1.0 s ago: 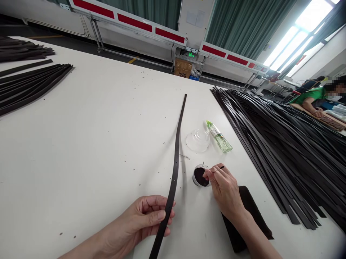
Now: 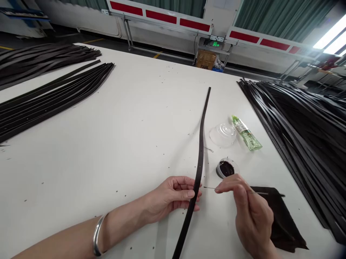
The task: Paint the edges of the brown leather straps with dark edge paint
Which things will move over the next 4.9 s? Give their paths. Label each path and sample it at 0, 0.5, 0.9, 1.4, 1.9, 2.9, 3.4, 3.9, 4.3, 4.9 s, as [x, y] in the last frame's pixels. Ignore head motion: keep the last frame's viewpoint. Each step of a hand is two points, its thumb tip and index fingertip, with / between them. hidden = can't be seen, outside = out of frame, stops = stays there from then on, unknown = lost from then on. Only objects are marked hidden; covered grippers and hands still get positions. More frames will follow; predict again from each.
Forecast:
thin metal applicator rod: [236, 190] [233, 198] [234, 199] [231, 200] [230, 201] [238, 201] [229, 190] [257, 168] [241, 164] [247, 165]
right hand: [237, 188]/[222, 193] [223, 195]/[212, 198] [222, 196]/[212, 200] [220, 196]/[208, 197] [219, 196]/[207, 198] [229, 196]/[214, 195] [207, 179]/[218, 182] [247, 163]/[237, 157] [236, 162]/[231, 172] [242, 163]/[234, 172]

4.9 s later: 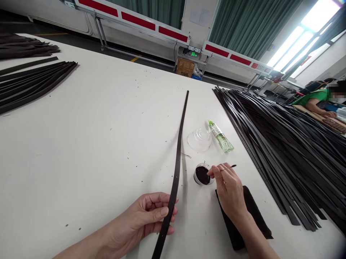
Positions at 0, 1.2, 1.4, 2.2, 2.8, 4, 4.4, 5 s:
thin metal applicator rod: [221, 170] [205, 213] [203, 215] [203, 215] [203, 213] [229, 175] [209, 202] [205, 213]
left hand: [171, 208]/[175, 202] [173, 213]/[174, 207] [173, 214]/[175, 208] [175, 213]/[178, 210] [174, 212]/[176, 209] [173, 208]/[176, 203] [173, 211]/[176, 206] [174, 212]/[176, 208]
right hand: [215, 169]/[210, 179] [196, 209]/[181, 215] [194, 210]/[179, 217] [194, 210]/[181, 219] [195, 210]/[180, 217] [226, 172]/[216, 181] [209, 198]/[196, 207] [195, 209]/[182, 216]

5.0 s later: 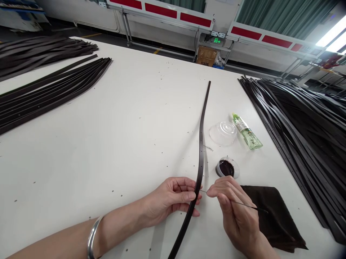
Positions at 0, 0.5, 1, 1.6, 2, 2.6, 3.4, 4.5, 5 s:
thin metal applicator rod: [233, 201] [232, 205] [257, 204] [234, 170] [251, 166] [241, 165] [247, 193] [233, 202] [232, 202]
right hand: [222, 197]/[210, 200] [221, 197]/[208, 202] [235, 193]/[220, 190] [221, 162]/[221, 157] [245, 163]/[237, 174] [235, 162]/[231, 172] [239, 188]/[225, 195] [221, 197]/[209, 202] [221, 197]/[209, 200]

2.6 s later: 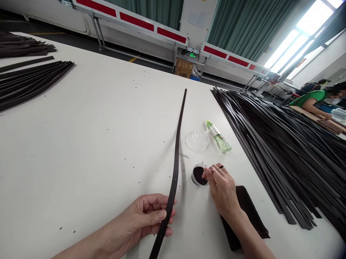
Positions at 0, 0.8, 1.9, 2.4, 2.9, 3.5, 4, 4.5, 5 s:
dark brown leather strap: [176, 161] [174, 166] [175, 166] [175, 166] [176, 164] [176, 164] [180, 167] [177, 159] [178, 157]
thin metal applicator rod: [212, 172] [215, 201] [201, 215] [200, 214] [201, 214] [205, 215] [204, 207] [223, 171] [213, 171]
left hand: [169, 212]/[172, 204] [171, 215]/[175, 205] [171, 217]/[174, 209] [171, 216]/[175, 209] [171, 217]/[175, 209] [172, 215]/[176, 207] [172, 223]/[178, 215] [171, 218]/[177, 207] [172, 217]/[177, 207]
right hand: [207, 170]/[205, 180] [208, 198]/[195, 208] [191, 211]/[178, 220] [191, 210]/[177, 218] [190, 212]/[176, 217] [196, 210]/[181, 214] [183, 197]/[193, 197] [218, 169]/[209, 169] [208, 169]/[205, 180]

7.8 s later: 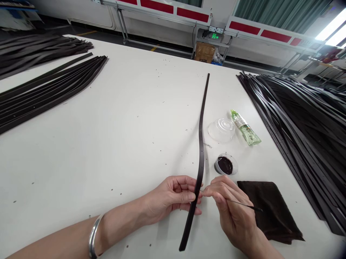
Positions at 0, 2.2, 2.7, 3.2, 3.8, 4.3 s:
dark brown leather strap: [202, 145] [154, 188] [154, 212] outside outside outside
right hand: [218, 194]/[206, 198] [179, 115]/[178, 119] [189, 130]/[186, 139] unknown

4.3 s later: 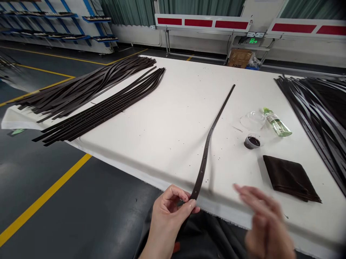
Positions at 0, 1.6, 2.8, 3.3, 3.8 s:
dark brown leather strap: [207, 144] [191, 150] [193, 156] [191, 161] [185, 166]
thin metal applicator rod: [265, 214] [230, 125] [230, 133] [225, 135] hidden
left hand: [195, 199]/[188, 205] [129, 254]/[132, 243] [129, 253]/[137, 249] outside/[133, 257] outside
right hand: [256, 212]/[244, 194] [207, 120]/[214, 123] [211, 131]/[218, 132] [212, 133]/[217, 133] unknown

